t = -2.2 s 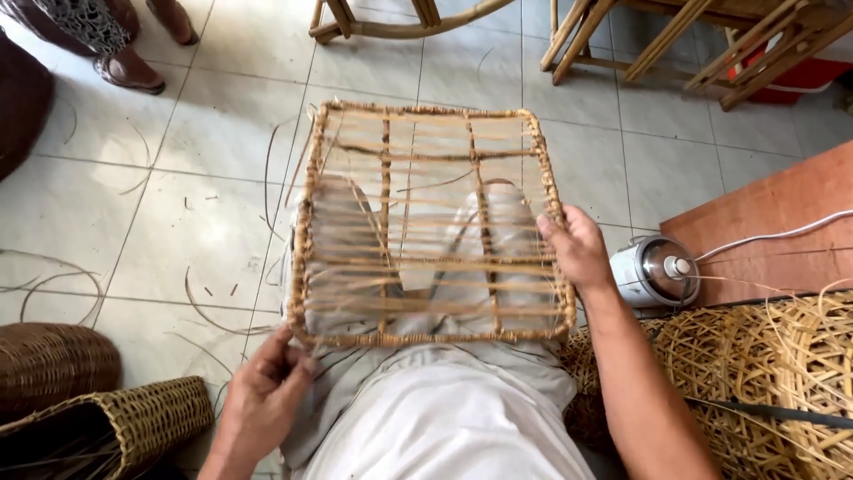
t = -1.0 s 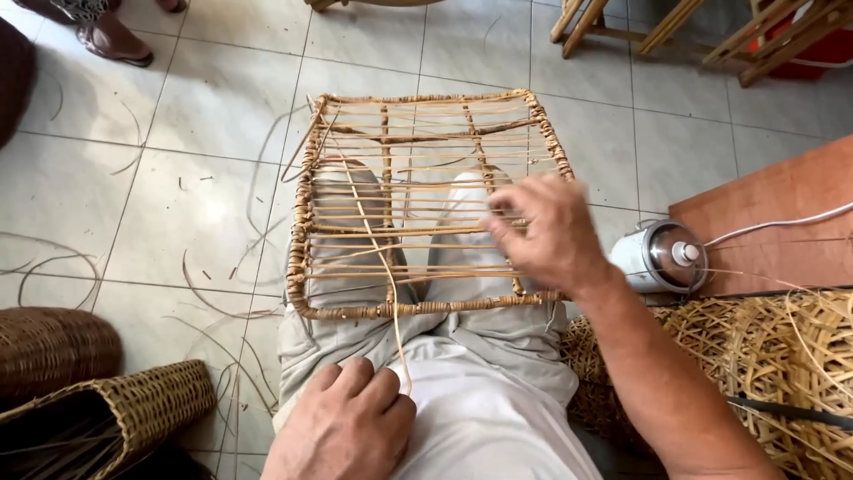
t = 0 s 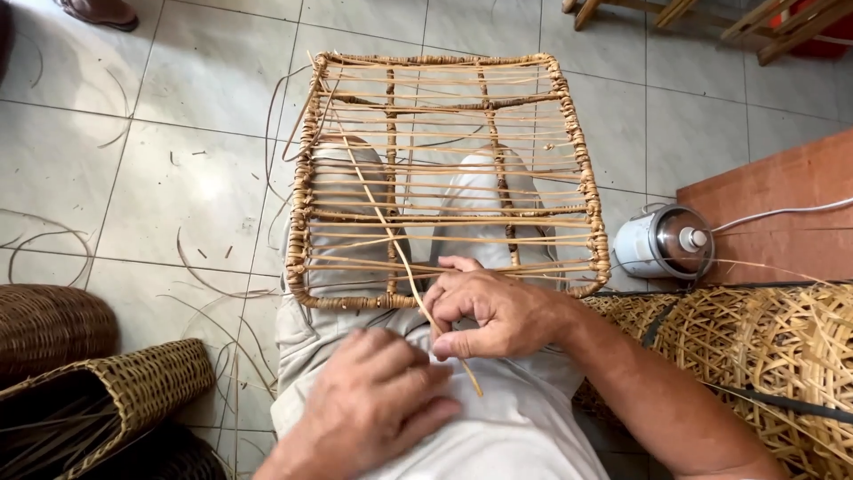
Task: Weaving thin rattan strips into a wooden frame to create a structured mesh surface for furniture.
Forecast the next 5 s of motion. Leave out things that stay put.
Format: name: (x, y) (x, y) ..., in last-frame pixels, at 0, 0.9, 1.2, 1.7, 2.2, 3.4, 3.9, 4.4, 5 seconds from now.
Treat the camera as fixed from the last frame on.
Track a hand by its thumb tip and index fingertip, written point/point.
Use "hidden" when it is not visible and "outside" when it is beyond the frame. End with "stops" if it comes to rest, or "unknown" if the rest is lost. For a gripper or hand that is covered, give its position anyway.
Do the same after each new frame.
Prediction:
thin rattan strip: (389, 233) (387, 230) (386, 229) (379, 223) (379, 220) (379, 214) (383, 217) (333, 273) (326, 272)
left hand: (456, 397)/(447, 362) (354, 329)/(360, 298) (348, 344)/(353, 315) (347, 294)/(358, 255) (354, 276)/(355, 274) (388, 287)/(390, 290) (398, 378)/(396, 370) outside (299, 296)/(302, 293)
right hand: (443, 348)/(454, 352) (465, 359)/(449, 351) (465, 360)/(450, 349) (464, 364)/(449, 362) (441, 265)/(443, 266) (389, 269)/(407, 289) (405, 287)/(415, 276) (406, 298)/(387, 282) (344, 309)/(317, 292)

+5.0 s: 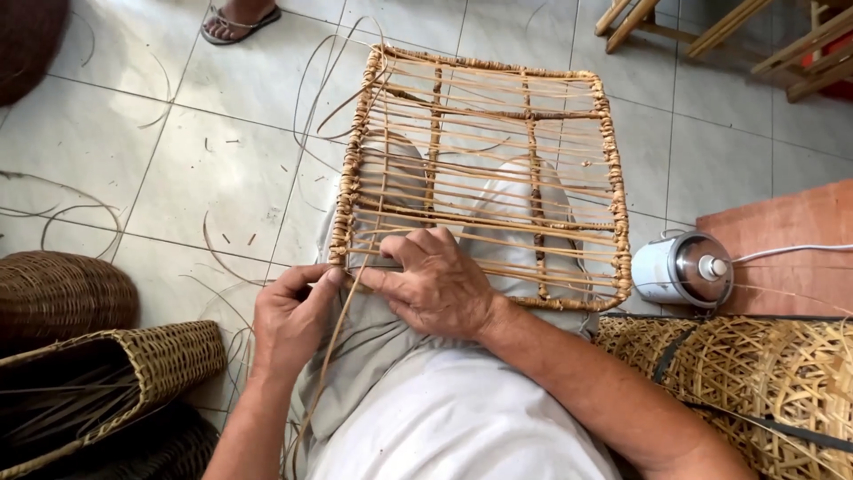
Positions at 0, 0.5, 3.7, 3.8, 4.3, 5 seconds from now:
rectangular rattan frame: (482, 179) (483, 176) (487, 176) (492, 173) (486, 192) (494, 225)
thin rattan strip: (368, 253) (369, 256) (359, 237) (365, 233) (377, 230) (399, 233)
left hand: (337, 276)/(340, 273) (333, 280)/(330, 257) (274, 317)/(271, 297) (276, 290)/(277, 271) (378, 192)/(359, 171) (389, 241)/(367, 203)
right hand: (381, 291)/(359, 272) (384, 290)/(356, 277) (404, 264)/(386, 253) (408, 270)/(388, 258) (439, 116)/(430, 120) (428, 66)/(430, 70)

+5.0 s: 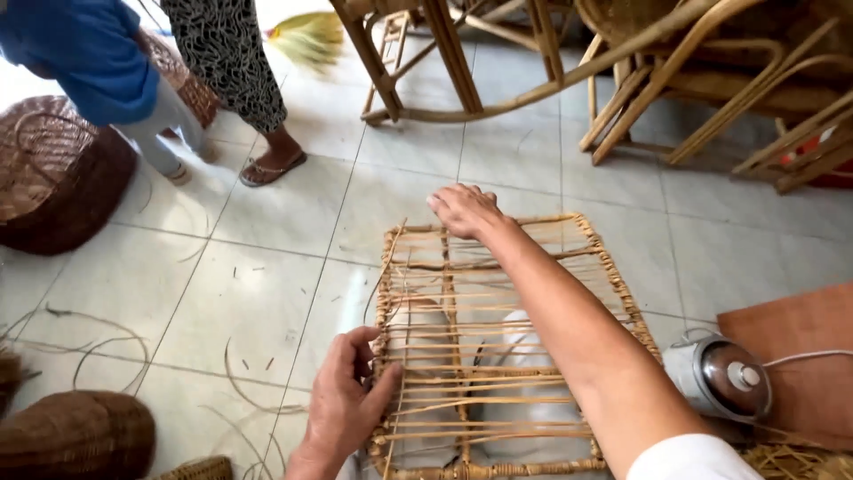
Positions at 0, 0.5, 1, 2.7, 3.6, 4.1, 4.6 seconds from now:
rectangular rattan frame: (500, 344) (520, 337) (572, 299) (597, 346) (614, 339) (622, 345) (625, 345)
thin rattan strip: (405, 360) (409, 332) (411, 277) (425, 331) (382, 286) (440, 341) (443, 340)
left hand: (396, 369)/(375, 331) (393, 412)/(348, 339) (385, 418)/(375, 368) (251, 457)/(253, 424) (302, 315)/(317, 308) (370, 348)/(331, 287) (368, 399)/(370, 402)
right hand: (431, 200)/(434, 200) (427, 163)/(452, 174) (458, 153)/(502, 166) (498, 139)/(495, 139) (505, 152)/(502, 146) (499, 165)/(494, 154) (511, 159)/(510, 155)

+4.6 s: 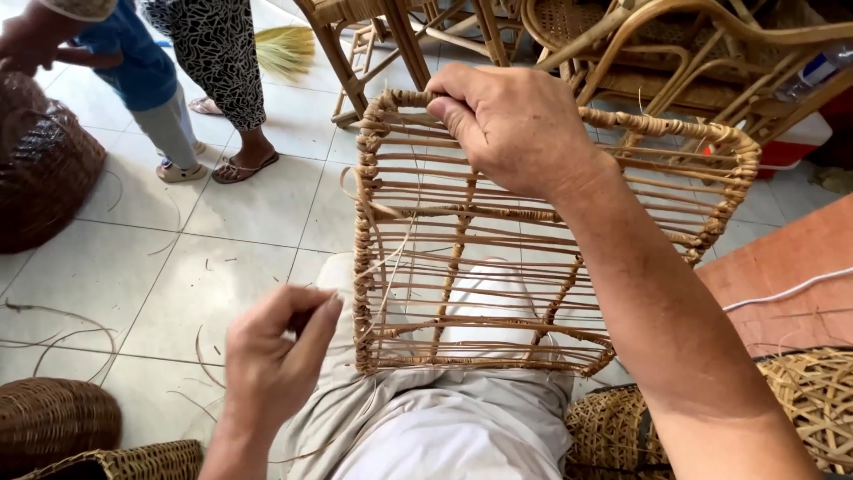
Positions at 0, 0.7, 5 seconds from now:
rectangular rattan frame: (530, 243) (528, 241) (483, 296)
thin rattan strip: (397, 260) (350, 269) (375, 278)
left hand: (335, 307)/(337, 313) (144, 421)/(108, 407) unknown
right hand: (437, 102)/(438, 103) (435, 103)/(433, 103) (424, 138)/(415, 132)

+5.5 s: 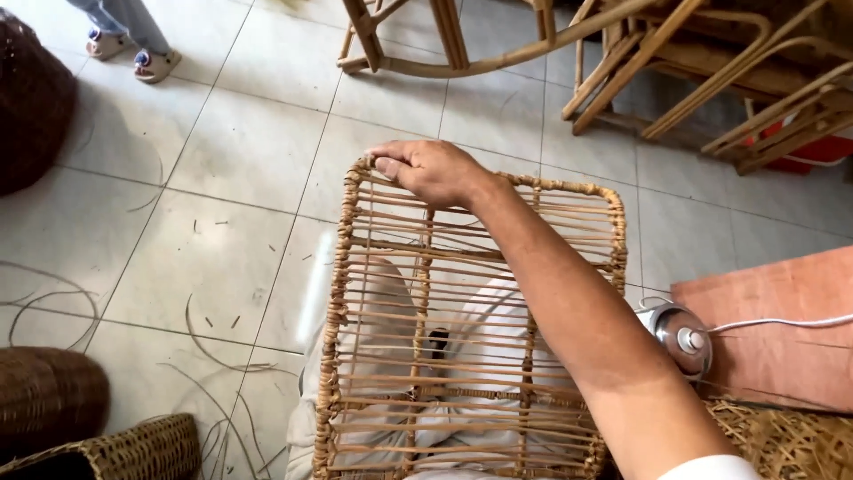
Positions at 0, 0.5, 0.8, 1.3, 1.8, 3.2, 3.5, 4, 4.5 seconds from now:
rectangular rattan frame: (473, 333) (485, 332) (514, 325) (518, 321) (521, 315) (518, 306) stops
thin rattan strip: (360, 320) (364, 311) (381, 298) (390, 248) (394, 248) (388, 262) stops
right hand: (384, 169)/(370, 162) (406, 190)/(387, 153) (418, 199)/(405, 146) (411, 196)/(413, 160) (423, 207)/(413, 157) (417, 227)/(415, 146) (423, 238)/(411, 144) (430, 229)/(412, 139) (411, 235)/(414, 146)

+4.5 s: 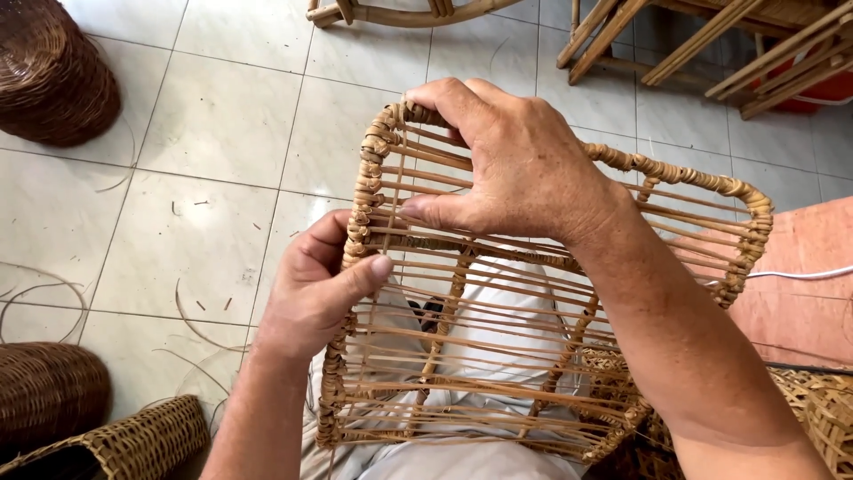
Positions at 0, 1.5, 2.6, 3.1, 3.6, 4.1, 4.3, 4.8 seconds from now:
rectangular rattan frame: (530, 287) (531, 274) (538, 275) (541, 275) (500, 268) (478, 266) (472, 242) (471, 258)
thin rattan strip: (384, 251) (375, 265) (370, 295) (370, 290) (363, 289) (353, 264) (348, 240) (351, 271)
left hand: (384, 266)/(382, 224) (387, 289)/(370, 220) (378, 341)/(339, 250) (364, 330)/(346, 252) (364, 295)/(363, 258) (356, 261)/(362, 233) (342, 256)/(348, 230) (353, 352)/(319, 290)
right hand: (412, 213)/(413, 107) (386, 217)/(424, 72) (382, 224)/(416, 43) (387, 221)/(425, 51) (375, 224)/(395, 66) (359, 166)/(378, 104) (359, 161)/(363, 103) (387, 256)/(368, 242)

